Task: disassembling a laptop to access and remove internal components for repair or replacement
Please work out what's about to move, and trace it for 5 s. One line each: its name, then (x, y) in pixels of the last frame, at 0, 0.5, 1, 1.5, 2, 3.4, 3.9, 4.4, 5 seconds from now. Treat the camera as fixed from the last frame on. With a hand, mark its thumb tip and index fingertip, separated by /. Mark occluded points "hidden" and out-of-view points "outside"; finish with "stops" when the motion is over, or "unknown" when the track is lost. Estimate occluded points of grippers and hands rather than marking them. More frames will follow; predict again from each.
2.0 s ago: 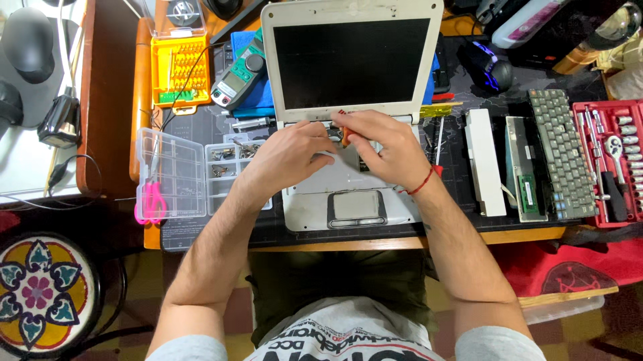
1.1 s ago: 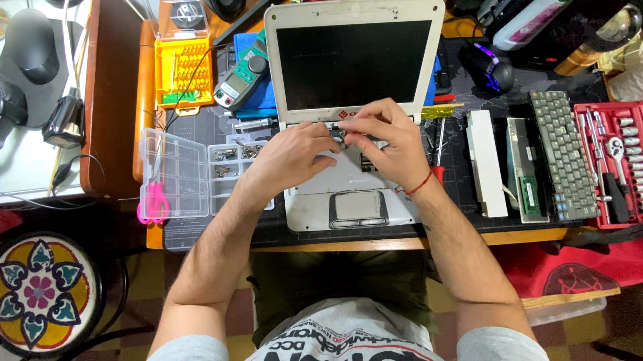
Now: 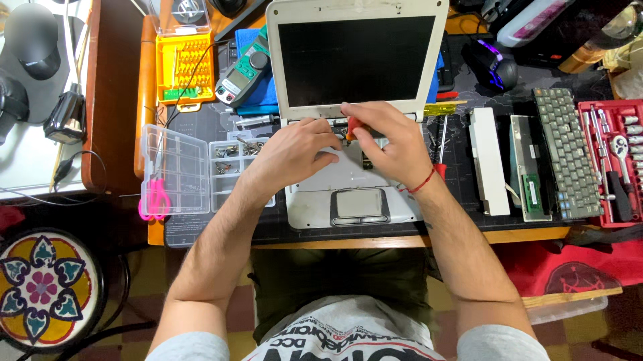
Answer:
orange and red precision screwdriver: (353, 127) (355, 126) (353, 127) (355, 129) (355, 128) (356, 131) (354, 129) (362, 122) (379, 114)
right hand: (351, 126)/(341, 108) (353, 127)/(343, 107) (349, 129)/(343, 109) (348, 130)/(345, 114) (352, 128)/(344, 111) (349, 128)/(346, 111) (346, 130)/(343, 111) (365, 121)/(359, 102) (385, 112)/(392, 88)

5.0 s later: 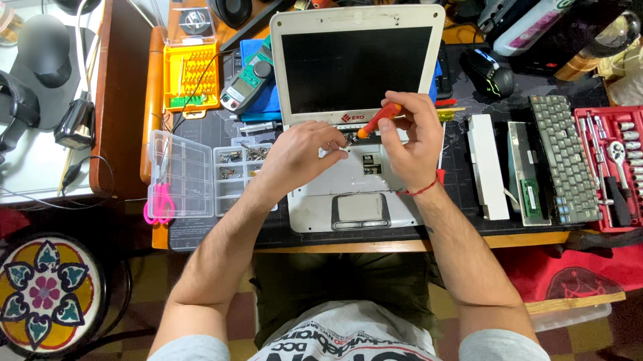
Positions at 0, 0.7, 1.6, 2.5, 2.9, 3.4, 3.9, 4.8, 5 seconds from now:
orange and red precision screwdriver: (379, 119) (393, 129) (293, 175) (300, 175) (372, 146) (442, 112) (431, 124) (431, 130) (430, 131)
left hand: (341, 153)/(345, 146) (342, 150)/(343, 151) (254, 210)/(255, 208) (217, 213)/(216, 200) (284, 205)/(292, 195) (399, 184)/(395, 179) (402, 170)/(398, 162) stops
right hand: (384, 118)/(391, 94) (391, 127)/(409, 105) (291, 181)/(302, 156) (295, 179)/(305, 156) (361, 153)/(376, 124) (432, 115)/(441, 95) (422, 127)/(431, 109) (419, 131)/(422, 115) (417, 135)/(421, 117)

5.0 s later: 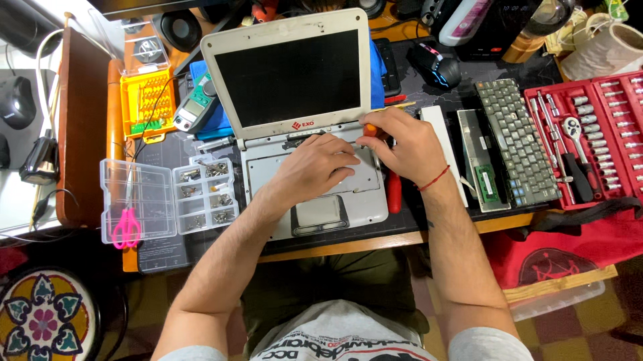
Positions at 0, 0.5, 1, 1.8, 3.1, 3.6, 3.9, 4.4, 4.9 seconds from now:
right hand: (359, 137)/(358, 119) (359, 136)/(360, 118) (360, 137)/(362, 119) (365, 136)/(350, 121) (369, 132)/(347, 121) (363, 133)/(345, 121) (356, 131)/(352, 109) (360, 129)/(353, 115) (365, 128)/(353, 116)

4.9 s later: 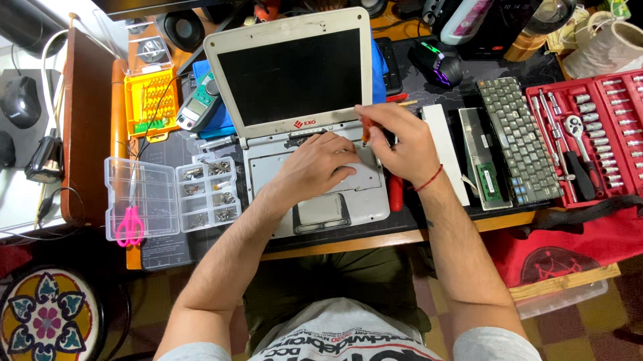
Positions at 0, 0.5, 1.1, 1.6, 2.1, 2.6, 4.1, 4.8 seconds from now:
orange and red precision screwdriver: (366, 128) (368, 130) (367, 130) (367, 131) (368, 130) (368, 131) (368, 130) (385, 116)
left hand: (355, 171)/(355, 163) (356, 171)/(356, 163) (356, 171)/(356, 163) (355, 171)/(357, 163) (357, 170)/(357, 163) (357, 172)/(355, 164) (356, 171)/(357, 163) (345, 152)/(348, 143)
right hand: (368, 124)/(356, 112) (370, 126)/(354, 115) (358, 132)/(354, 119) (361, 129)/(355, 118) (359, 130)/(355, 115) (360, 129)/(354, 118) (369, 125)/(356, 110) (387, 110)/(393, 88)

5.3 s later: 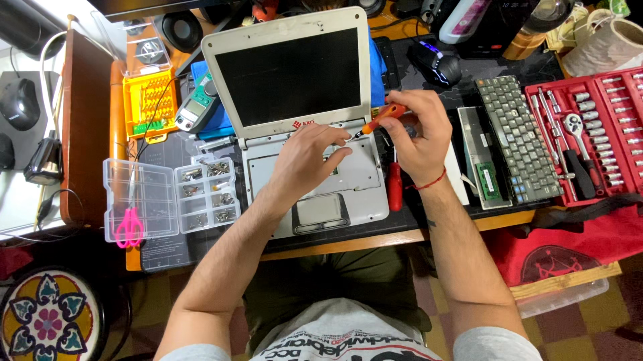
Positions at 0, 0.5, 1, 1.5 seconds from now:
orange and red precision screwdriver: (383, 117) (383, 120) (392, 121) (379, 133)
left hand: (343, 151)/(348, 138) (344, 148)/(348, 145) (344, 146)/(347, 148) (329, 140)/(334, 141)
right hand: (383, 114)/(396, 89) (384, 118)/(396, 91) (391, 122)/(410, 100) (370, 135)/(389, 116)

